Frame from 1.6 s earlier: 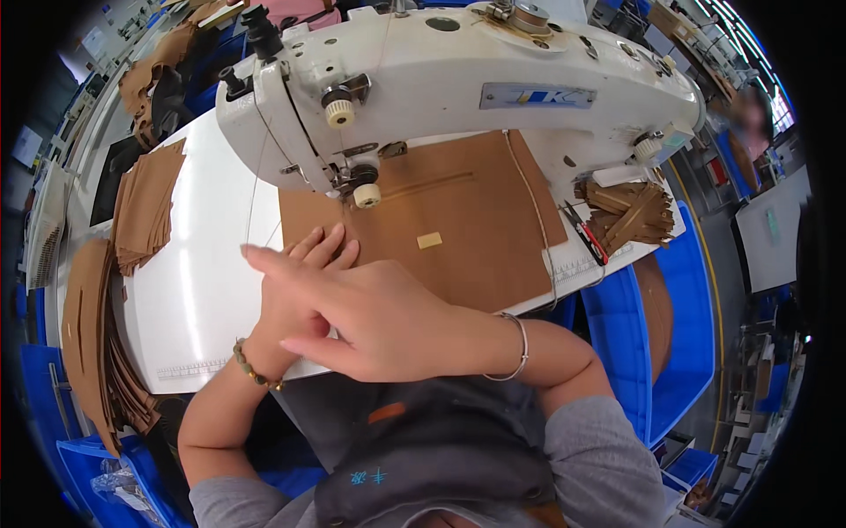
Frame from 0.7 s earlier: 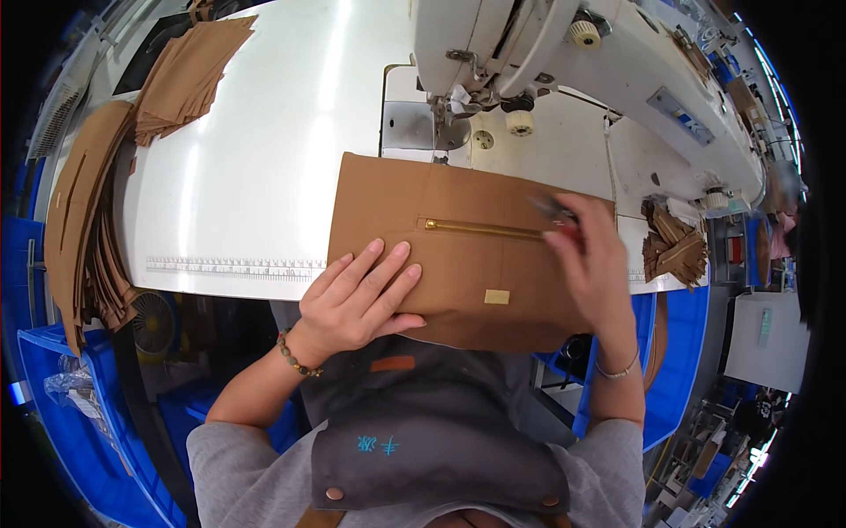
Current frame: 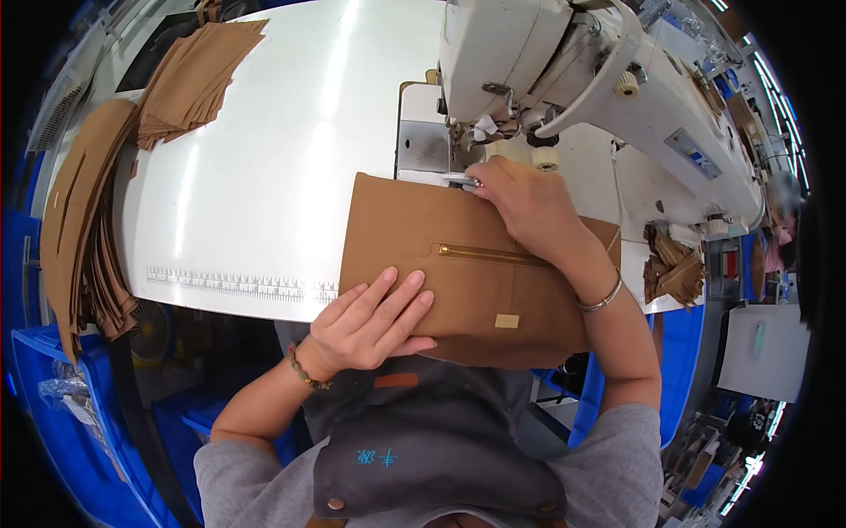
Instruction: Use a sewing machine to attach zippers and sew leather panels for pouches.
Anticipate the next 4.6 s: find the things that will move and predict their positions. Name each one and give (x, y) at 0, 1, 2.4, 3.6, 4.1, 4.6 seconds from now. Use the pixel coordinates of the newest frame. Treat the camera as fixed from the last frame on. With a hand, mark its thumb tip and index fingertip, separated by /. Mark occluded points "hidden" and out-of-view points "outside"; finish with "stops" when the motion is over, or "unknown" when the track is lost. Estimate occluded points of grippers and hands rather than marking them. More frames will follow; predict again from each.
brown leather panel with sewn-in zipper: (476, 271) (488, 262) (654, 362) hidden hidden hidden
red-handled thread snips: (465, 181) (657, 277) stops
brown zipper with gold teeth: hidden hidden hidden (597, 294) (461, 166) (416, 249)
left hand: (432, 337)/(423, 291) (376, 346)/(345, 298) (383, 327)/(363, 283) (388, 261)/(391, 216) (432, 166)/(419, 126) (419, 176)/(431, 143)
right hand: (483, 191)/(482, 177) (580, 273)/(603, 252) (685, 271)/(681, 263) (583, 278)/(595, 257) (492, 164)/(491, 162) (481, 233)/(463, 213)

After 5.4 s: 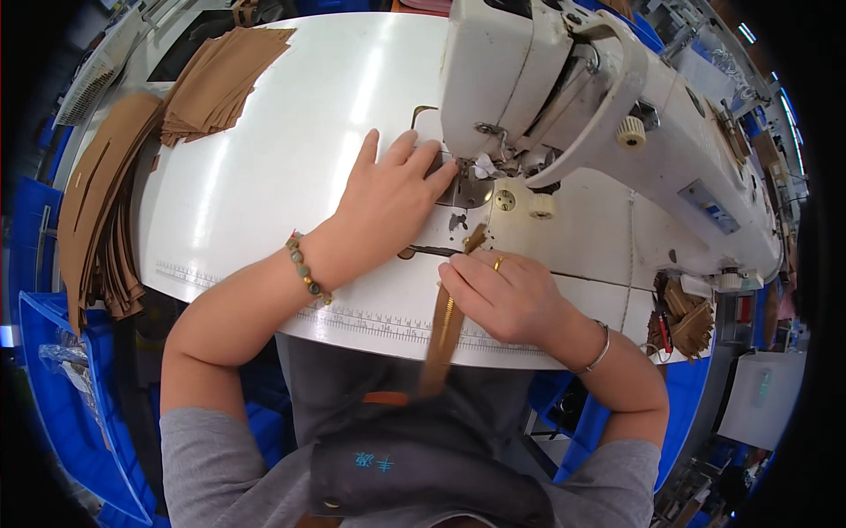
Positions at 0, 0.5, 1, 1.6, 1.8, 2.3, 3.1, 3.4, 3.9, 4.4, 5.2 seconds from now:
brown zipper with gold teeth: (448, 312) (450, 305) (445, 318) (448, 318) (458, 322) (508, 317) (506, 300) (507, 303) (511, 284) (504, 304) (487, 348)
small brown rectangular lining piece: hidden (232, 60) (227, 73) (361, 274) (390, 291) (463, 295) (471, 296) (471, 296) (472, 279) (478, 268) (481, 267)
left hand: (422, 189)/(450, 163) (235, 87)/(234, 89) (211, 100)/(212, 99) (313, 284)/(326, 248) (335, 291)/(339, 273) (419, 236)/(420, 219) (433, 265)/(453, 210) (438, 270)/(456, 212) (444, 239)/(460, 188) (403, 382)/(427, 352) (435, 284)/(454, 227)
right hand: (462, 285)/(448, 268) (452, 277)/(443, 259) (457, 284)/(450, 272) (456, 271)/(434, 246) (477, 277)/(452, 251) (490, 254)/(467, 226) (489, 241)/(480, 220) (487, 244)/(479, 223) (500, 215)/(479, 192) (474, 316)/(450, 289) (503, 337)/(490, 301)

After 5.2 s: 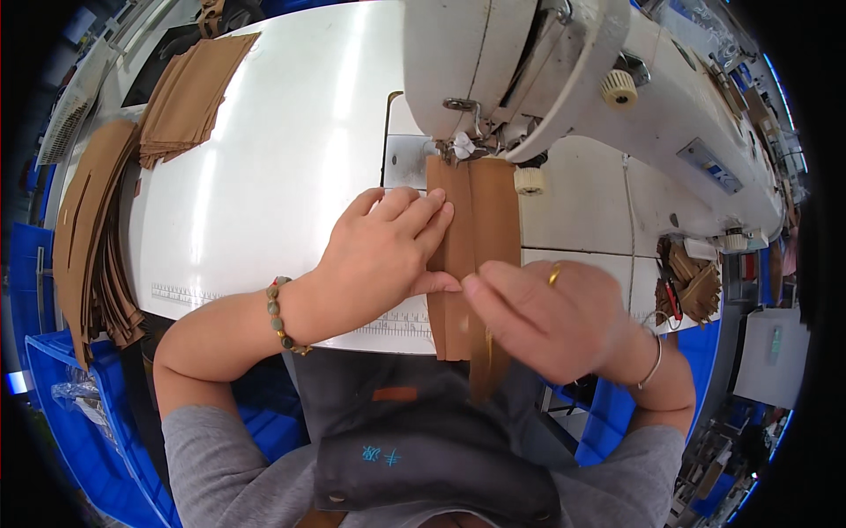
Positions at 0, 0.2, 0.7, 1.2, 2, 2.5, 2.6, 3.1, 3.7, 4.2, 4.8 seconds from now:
brown zipper with gold teeth: (489, 337) (458, 258) (456, 261) (451, 265) (434, 262) (437, 266) (439, 266) (441, 266) (449, 260) stops
small brown rectangular lining piece: (476, 251) (479, 262) (479, 264) (482, 267) (480, 265) (482, 272) (482, 272) (483, 269) (482, 257) (490, 249) (487, 260)
left hand: (430, 274)/(443, 212) (432, 282)/(438, 215) (423, 279)/(438, 195) (425, 279)/(435, 196) (449, 262)/(432, 183) (431, 252)/(441, 192) (423, 247)/(443, 195) (430, 244)/(444, 192) (434, 266)/(448, 210) (429, 332)/(447, 296) (436, 349)/(454, 304)
right hand: (504, 322)/(486, 287) (482, 240)/(464, 213) (466, 251)/(451, 228) (470, 239)/(449, 198) (457, 261)/(452, 195) (459, 271)/(456, 204) (462, 274)/(461, 208) (462, 267)/(462, 203) (477, 282)/(476, 233) (465, 358)/(455, 343) (460, 269)/(470, 234)

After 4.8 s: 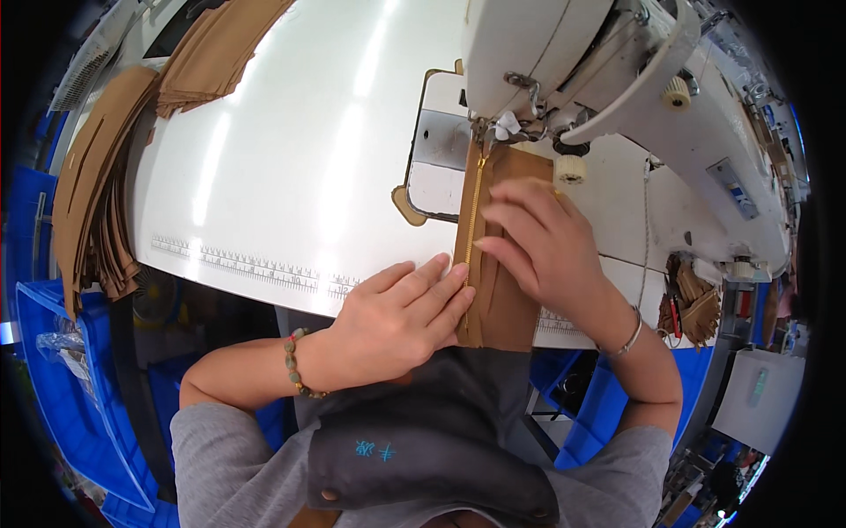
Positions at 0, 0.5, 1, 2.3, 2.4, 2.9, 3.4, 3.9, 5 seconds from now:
brown zipper with gold teeth: (472, 238) (473, 248) (476, 240) (479, 155) (476, 184) (458, 307) (459, 308) (467, 249) (468, 246)
small brown rectangular lining piece: (506, 248) (500, 255) (502, 245) (523, 318) (524, 321) (529, 331) (533, 330) (541, 280) (544, 275)
brown leather panel with zipper slot: (85, 161) (85, 161) (85, 170) (406, 300) (427, 298) (424, 311) (423, 308) (423, 249) (427, 241)
left hand: (441, 333)/(467, 288) (361, 289)/(360, 244) (94, 192)/(87, 189) (428, 418)/(469, 367) (464, 370)/(501, 314) (453, 225)/(472, 172) (454, 219)/(472, 169) (457, 147)/(454, 119) (441, 202)/(468, 162)
right hand: (478, 253)/(493, 219) (465, 274)/(472, 181) (469, 269)/(477, 178) (467, 254)/(479, 182) (475, 252)/(478, 185) (465, 268)/(475, 190) (466, 270)/(477, 194) (489, 252)/(471, 197) (489, 249)/(476, 197)

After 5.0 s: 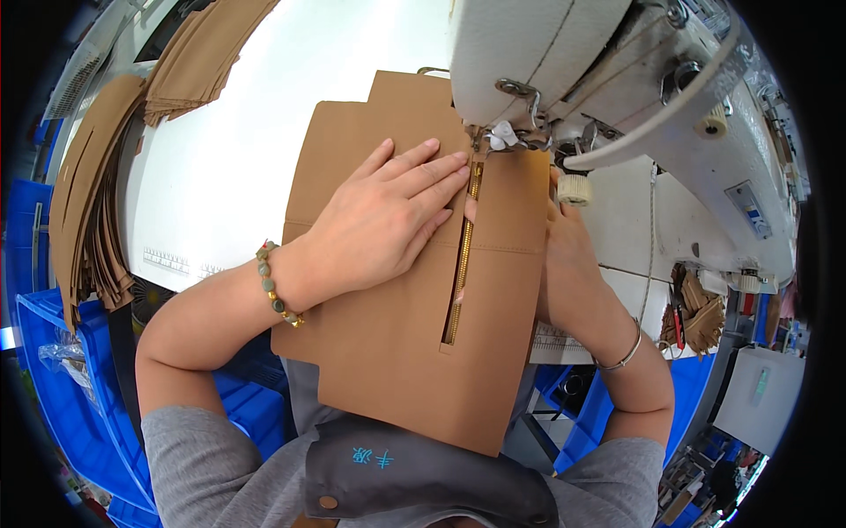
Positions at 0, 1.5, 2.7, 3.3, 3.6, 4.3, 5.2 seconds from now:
small brown rectangular lining piece: (543, 290) (538, 281) (534, 325) (535, 326) (535, 323) (543, 273) (534, 324)
left hand: (435, 211)/(464, 168) (457, 223)/(464, 180) (457, 227)/(467, 167) (458, 226)/(467, 169) (459, 227)/(468, 168) (461, 230)/(465, 165) (452, 263)/(457, 179)
right hand: (486, 259)/(473, 206) (535, 210)/(547, 184) (470, 250)/(484, 197) (474, 250)/(481, 186) (472, 251)/(481, 184) (558, 161)/(561, 155) (473, 247)/(485, 196)

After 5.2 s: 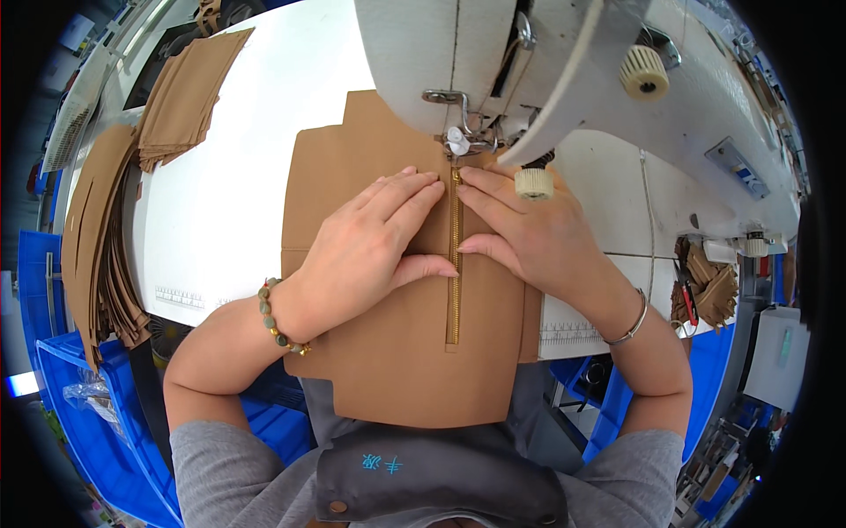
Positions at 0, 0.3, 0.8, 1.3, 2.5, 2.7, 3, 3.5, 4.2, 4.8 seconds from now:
brown zipper with gold teeth: (457, 257) (455, 257) (459, 238) stops
small brown rectangular lining piece: (531, 321) (531, 323) (533, 308) (534, 305) (534, 229) (535, 227) (536, 228) (538, 234) stops
brown leather panel with zipper slot: (412, 260) (411, 259) (413, 243) (413, 238) (410, 231) stops
right hand: (463, 251)/(468, 200) (463, 255)/(467, 198) (465, 245)/(466, 170) (463, 237)/(468, 165) (483, 344)/(482, 329) (473, 341)/(464, 321) (475, 341)/(468, 324) (465, 367)/(456, 344) (461, 371)/(449, 349) (479, 343)/(478, 325)

